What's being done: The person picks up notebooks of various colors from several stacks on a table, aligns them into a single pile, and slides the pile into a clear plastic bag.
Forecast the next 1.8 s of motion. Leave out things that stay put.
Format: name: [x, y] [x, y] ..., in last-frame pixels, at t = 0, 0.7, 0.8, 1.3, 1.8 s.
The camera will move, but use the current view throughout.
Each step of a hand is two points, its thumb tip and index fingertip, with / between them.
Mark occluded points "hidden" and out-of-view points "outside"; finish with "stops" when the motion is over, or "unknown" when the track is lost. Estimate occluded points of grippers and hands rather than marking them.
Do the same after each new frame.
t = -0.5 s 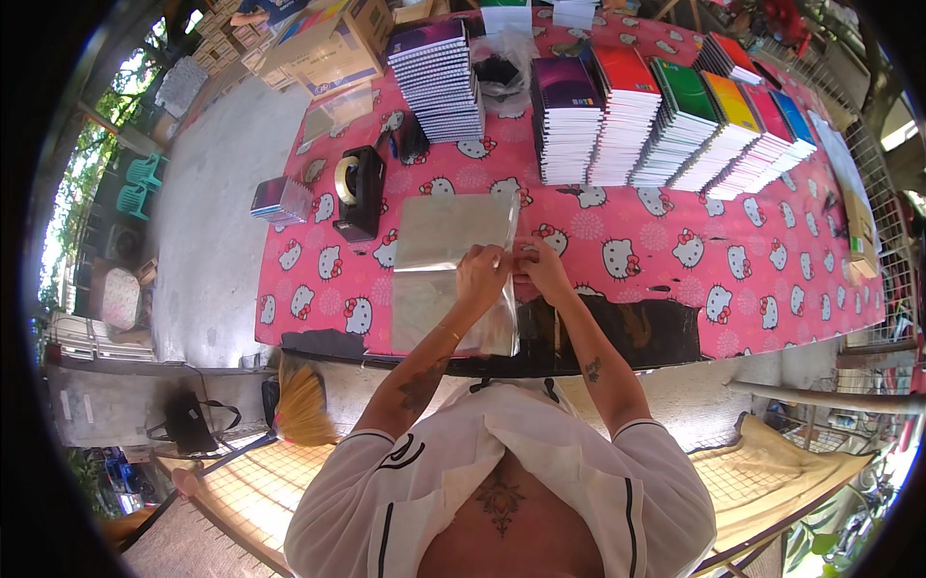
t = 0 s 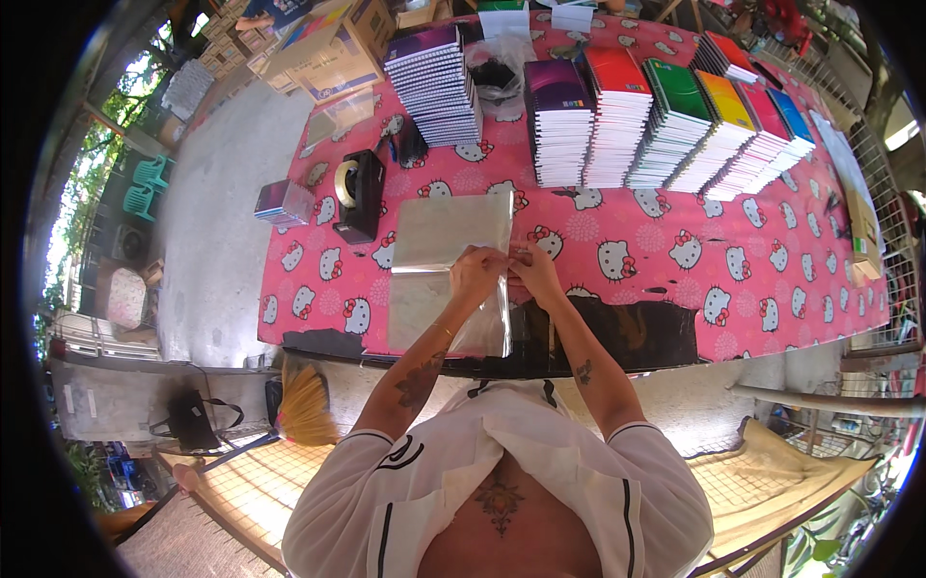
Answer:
left hand: [502, 259]/[500, 256] [494, 253]/[491, 250] [491, 253]/[489, 247] [480, 246]/[479, 229] [441, 253]/[443, 236]

